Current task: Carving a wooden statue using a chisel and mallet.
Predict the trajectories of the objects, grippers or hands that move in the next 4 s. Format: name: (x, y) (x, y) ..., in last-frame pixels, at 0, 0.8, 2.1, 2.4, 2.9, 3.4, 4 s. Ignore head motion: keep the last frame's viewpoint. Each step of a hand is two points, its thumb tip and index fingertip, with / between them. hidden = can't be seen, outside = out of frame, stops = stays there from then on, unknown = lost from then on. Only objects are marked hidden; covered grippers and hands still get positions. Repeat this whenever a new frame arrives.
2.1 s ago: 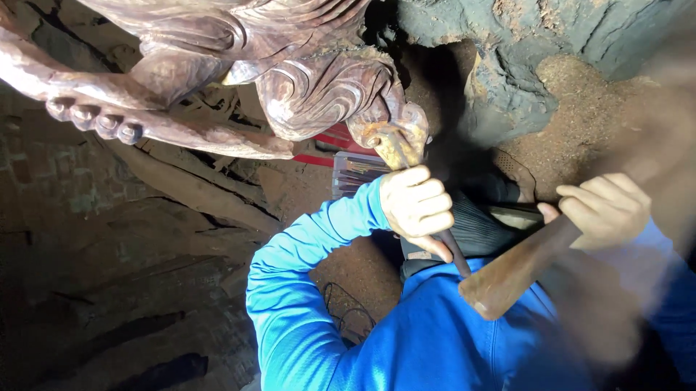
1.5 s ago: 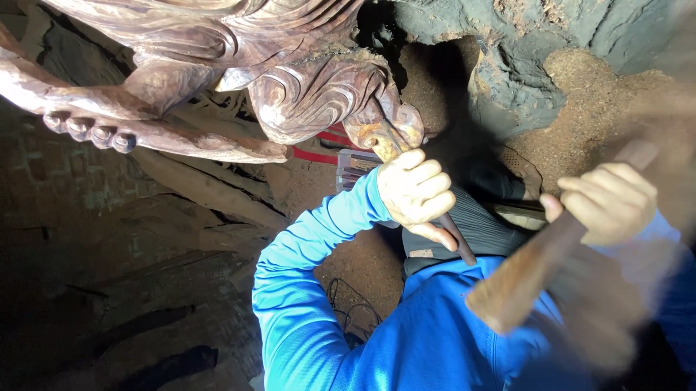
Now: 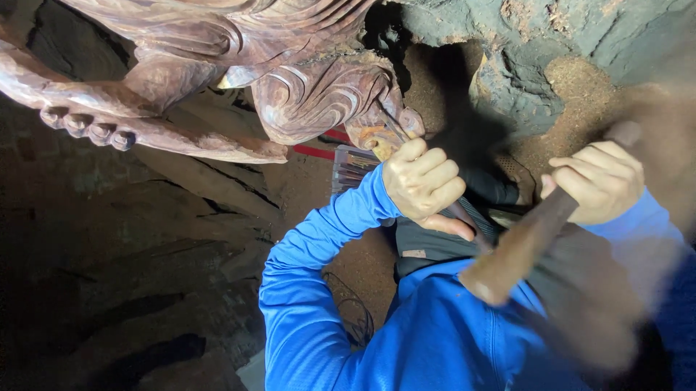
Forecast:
wooden mallet: (547, 219) (569, 259) (545, 236) (535, 226) (554, 256) (540, 240) (535, 224)
dark-handled carving chisel: (437, 182) (442, 198) (448, 188) (445, 183) (456, 210) (454, 198) (454, 184)
left hand: (475, 242)/(441, 190) (469, 259)/(439, 204) (480, 247)/(440, 191) (480, 239)/(439, 183) (490, 272)/(453, 213) (489, 254)/(447, 196) (495, 242)/(447, 186)
right hand: (542, 177)/(567, 191) (542, 205)/(561, 216) (527, 182)/(537, 195) (523, 183)/(534, 197) (521, 208)/(533, 215) (523, 187)/(531, 197) (520, 180)/(529, 188)

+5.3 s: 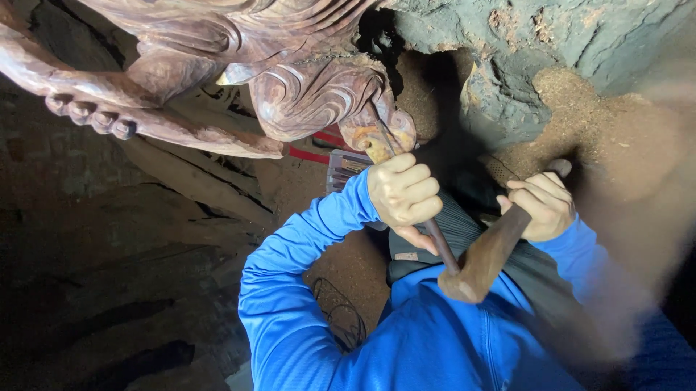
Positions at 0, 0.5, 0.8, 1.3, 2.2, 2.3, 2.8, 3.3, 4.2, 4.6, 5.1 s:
wooden mallet: (503, 234) (495, 233) (509, 250) (503, 239) (523, 227) (527, 230) (523, 235) (504, 226) (507, 245) (533, 269) (518, 255)
dark-handled carving chisel: (418, 198) (408, 194) (421, 209) (412, 198) (438, 195) (444, 208) (420, 190) (419, 188) (421, 199) (431, 211) (436, 206)
left hand: (439, 258)/(420, 207) (424, 246)/(415, 204) (437, 258)/(427, 218) (429, 257)/(413, 209) (462, 240)/(436, 198) (469, 255)/(443, 210) (454, 247)/(426, 203) (450, 242)/(426, 203) (447, 260)/(423, 212) (457, 270)/(431, 214) (463, 267)/(436, 211)
right hand: (502, 193)/(512, 203) (490, 197)/(505, 208) (492, 208)/(506, 216) (502, 191)/(516, 204) (510, 181)/(520, 190) (512, 184)/(523, 191) (509, 184)/(521, 191) (500, 181)/(512, 193) (500, 195)/(514, 209) (511, 211)/(523, 225) (508, 209)/(524, 223)

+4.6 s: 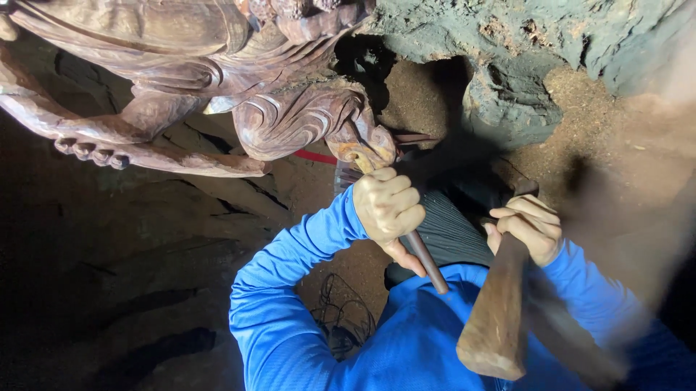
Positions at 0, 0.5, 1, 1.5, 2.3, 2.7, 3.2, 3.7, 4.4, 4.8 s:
wooden mallet: (507, 277) (495, 263) (520, 275) (591, 242) (600, 326) (557, 279) (575, 276) (549, 294) (377, 277) (380, 258)
dark-handled carving chisel: (402, 220) (407, 216) (421, 212) (427, 184) (425, 255) (416, 234) (312, 211) (310, 203) (297, 195) (299, 192)
left hand: (423, 277)/(404, 223) (427, 275)/(408, 220) (452, 264)/(417, 210) (463, 222)/(411, 180) (429, 263)/(433, 251) (408, 241)/(415, 231) (318, 216)/(310, 219) (311, 200)/(312, 202) (295, 194)/(302, 196) (296, 194)/(302, 194)
right hand: (487, 219)/(501, 233) (486, 218)/(504, 231) (486, 235)/(505, 243) (508, 255)/(520, 258) (553, 329)/(562, 339) (532, 300)/(543, 303) (547, 309)/(574, 308) (525, 318)/(553, 312) (383, 258)/(394, 260) (378, 249)/(395, 245)

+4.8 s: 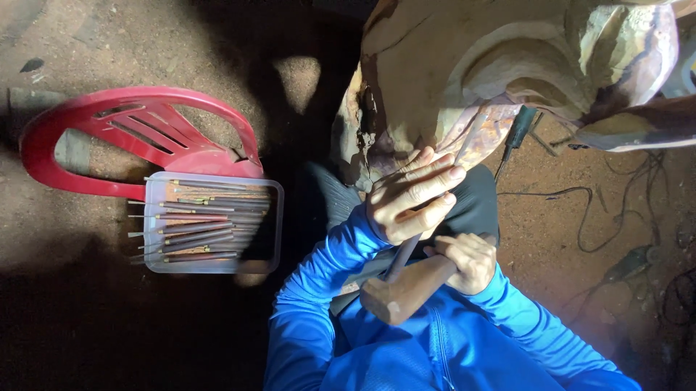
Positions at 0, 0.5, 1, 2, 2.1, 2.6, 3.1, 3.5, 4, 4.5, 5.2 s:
wooden mallet: (426, 277) (431, 273) (438, 268) (443, 263) (442, 264) (444, 243) (458, 292) outside (547, 272) (494, 240) (472, 252)
dark-handled carving chisel: (433, 201) (438, 195) (446, 190) (444, 192) (444, 191) (448, 184) (392, 245) (322, 228) (241, 235) hidden hidden
left hand: (447, 203)/(457, 199) (452, 201)/(465, 190) (466, 200)/(471, 187) (468, 199)/(471, 187) (470, 198)/(472, 186) (471, 193)/(475, 178) (411, 250)/(409, 226) (336, 226)/(318, 216) (240, 241)/(239, 228) (210, 190)/(212, 179) (171, 242)/(168, 226)
right hand: (433, 266)/(434, 255) (439, 257)/(445, 249) (450, 255)/(454, 248) (447, 252)/(451, 238) (448, 249)/(452, 237) (454, 235)/(458, 228) (466, 281)/(462, 273) outside/(521, 375) (507, 274)/(520, 272) (477, 268)/(497, 274) (466, 275)/(473, 268)

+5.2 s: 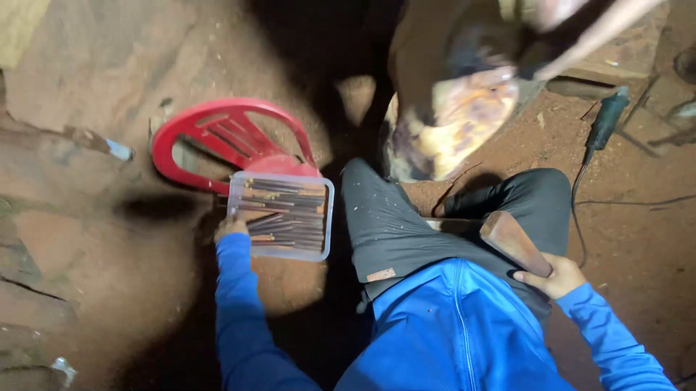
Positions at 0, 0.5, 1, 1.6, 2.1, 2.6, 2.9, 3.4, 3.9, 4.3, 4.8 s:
wooden mallet: (524, 252) (527, 279) (510, 293) (471, 261) (465, 252) (468, 279) (473, 271) (476, 271) (467, 272) (447, 273) (441, 282)
dark-handled flat chisel: (250, 222) (358, 195) (463, 186) (470, 178) (460, 169) (452, 175) (462, 171) (444, 179) (448, 169) (449, 170) (468, 200)
left hand: (242, 229)/(241, 217) (366, 190)/(361, 176) (478, 156)/(472, 161) (486, 152)/(482, 152) (480, 151)/(473, 152) (471, 158)/(468, 158) (476, 149)/(475, 151) (456, 166)/(453, 167) (466, 148)/(468, 151) (470, 145)/(473, 145) (502, 169)/(501, 178)
right hand: (516, 275)/(527, 270) (525, 295)/(531, 277) (527, 303)/(531, 289) (487, 270)/(484, 250) (482, 248)/(484, 243) (479, 263)/(477, 259) (482, 255)/(484, 250) (487, 260)/(486, 250) (480, 258)/(477, 251) (463, 256)/(464, 252) (458, 263)/(455, 256)

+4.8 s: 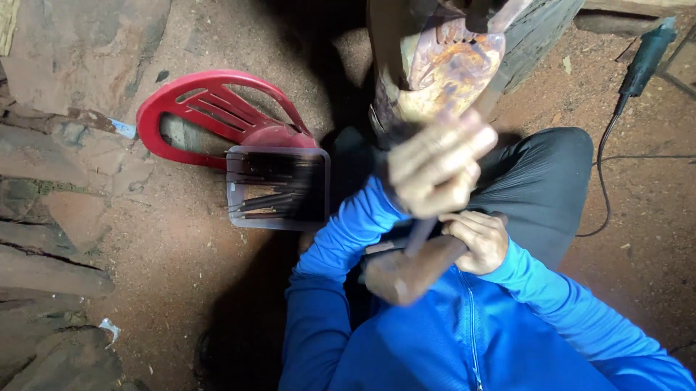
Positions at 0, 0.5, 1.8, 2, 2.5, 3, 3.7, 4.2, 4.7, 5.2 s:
wooden mallet: (430, 263) (609, 218) (643, 156) (618, 136) (583, 170) (590, 134) (582, 130) (603, 178) (565, 146) (649, 127)
dark-handled flat chisel: (437, 190) (535, 195) (586, 82) (543, 104) (622, 119) (622, 65) (641, 153) (533, 216) (585, 182) (615, 54)
left hand: (474, 155)/(475, 163) (531, 176)/(569, 177) (629, 81)/(622, 58) (586, 98)/(597, 74) (661, 147)/(643, 116) (649, 82)/(642, 53) (663, 159)/(630, 143) (548, 226)/(538, 208) (584, 182)/(591, 162) (631, 48)/(680, 30)
right hand: (447, 244)/(446, 235) (547, 238)/(557, 216) (560, 171)/(574, 172) (544, 179)/(544, 186) (542, 208)/(553, 198) (548, 169)/(558, 176) (530, 177)/(536, 173) (551, 193)/(549, 189) (539, 189)/(535, 171) (593, 147)/(591, 143)

